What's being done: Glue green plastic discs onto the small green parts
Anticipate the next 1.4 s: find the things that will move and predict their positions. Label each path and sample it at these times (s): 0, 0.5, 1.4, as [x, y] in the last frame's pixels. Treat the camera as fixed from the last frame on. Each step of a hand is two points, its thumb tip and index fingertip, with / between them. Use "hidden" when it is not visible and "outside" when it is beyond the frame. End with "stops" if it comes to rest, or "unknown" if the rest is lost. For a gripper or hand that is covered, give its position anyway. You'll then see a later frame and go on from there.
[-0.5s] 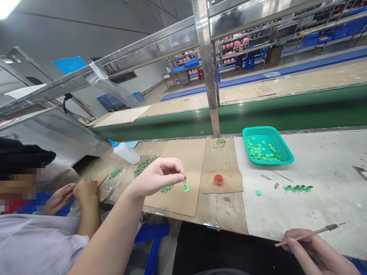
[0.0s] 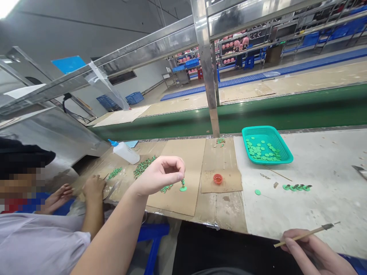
wooden glue applicator stick: hidden [309, 248] [359, 269]
green part with disc base: [183, 186] [189, 187] [279, 178]
left hand: [190, 177]/[179, 180] [192, 177]/[180, 182] [277, 173]/[268, 170]

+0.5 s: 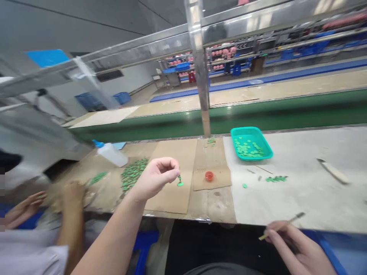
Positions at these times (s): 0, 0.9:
wooden glue applicator stick: [282, 226] [316, 236]
green part with disc base: [180, 182] [259, 171]
left hand: [182, 172]/[171, 178] [257, 167]/[250, 165]
right hand: [263, 232]/[264, 235] [307, 237]/[303, 243]

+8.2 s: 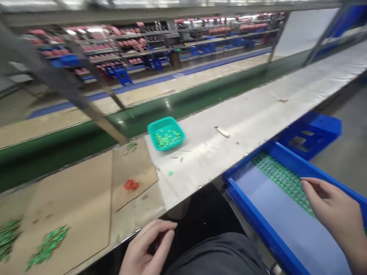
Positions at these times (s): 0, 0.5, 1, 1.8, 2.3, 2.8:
wooden glue applicator stick: hidden [169, 185] [171, 189] [179, 200] [180, 178] [163, 214]
green plastic disc: [170, 173] [170, 173] [170, 173] [170, 173] [170, 175] [151, 206]
right hand: [297, 178]/[295, 182] [167, 179]/[163, 183] [159, 177]/[155, 181] [161, 190]/[157, 192] [170, 176]/[167, 177] [148, 203]/[150, 210]

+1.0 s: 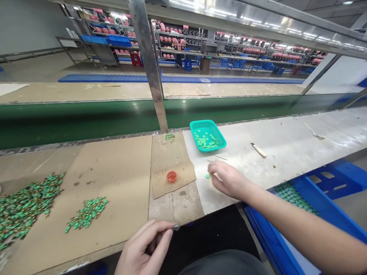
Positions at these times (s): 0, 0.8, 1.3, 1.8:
wooden glue applicator stick: [216, 191] [245, 206] [220, 182] [210, 213]
green plastic disc: [208, 176] [208, 176] [208, 176] [193, 201]
left hand: [171, 231]/[174, 232] [211, 209]/[211, 225] unknown
right hand: [212, 175]/[210, 179] [225, 190]/[211, 190] [209, 177]/[206, 176] [193, 197]/[194, 205]

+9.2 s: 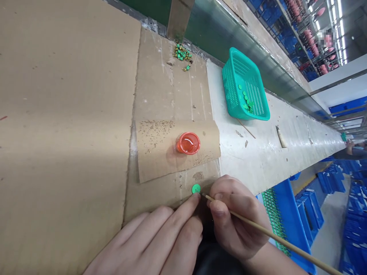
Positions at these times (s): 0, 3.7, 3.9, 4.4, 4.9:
wooden glue applicator stick: [270, 235] [240, 198] [268, 184] [272, 170] [271, 172]
small green and brown part: hidden [195, 213] [211, 198] [206, 193] [203, 192]
right hand: [218, 204]/[212, 211] [232, 199]/[229, 189] [257, 188]/[255, 180] [261, 179]/[259, 178] [261, 179]/[256, 181]

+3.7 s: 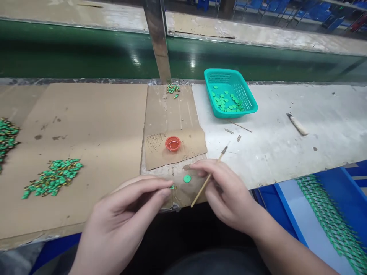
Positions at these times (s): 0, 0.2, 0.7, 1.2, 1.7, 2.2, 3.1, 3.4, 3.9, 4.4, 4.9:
wooden glue applicator stick: [208, 179] [229, 166] [235, 155] [237, 156] [239, 170] [208, 160] [209, 161] [210, 160] [201, 156] [215, 151] [205, 143]
small green and brown part: [172, 186] [184, 178] [186, 178] [186, 177] hidden hidden hidden hidden hidden hidden hidden
left hand: [165, 190]/[170, 187] [179, 178]/[185, 178] [180, 179]/[188, 177] [180, 179]/[187, 176] [181, 183]/[191, 179] [185, 181]/[192, 177] [184, 181]/[192, 178] [185, 181]/[193, 178] [184, 180]/[192, 179] [184, 181]/[191, 178] [184, 182]/[195, 176]
right hand: [208, 182]/[191, 169] [225, 171]/[210, 162] [223, 162]/[220, 161] [225, 162]/[221, 165] [226, 176]/[221, 178] [199, 175]/[195, 182] [195, 176]/[195, 184] [195, 176]/[195, 183] [193, 174]/[197, 186] [200, 169]/[203, 179] [196, 167]/[206, 178]

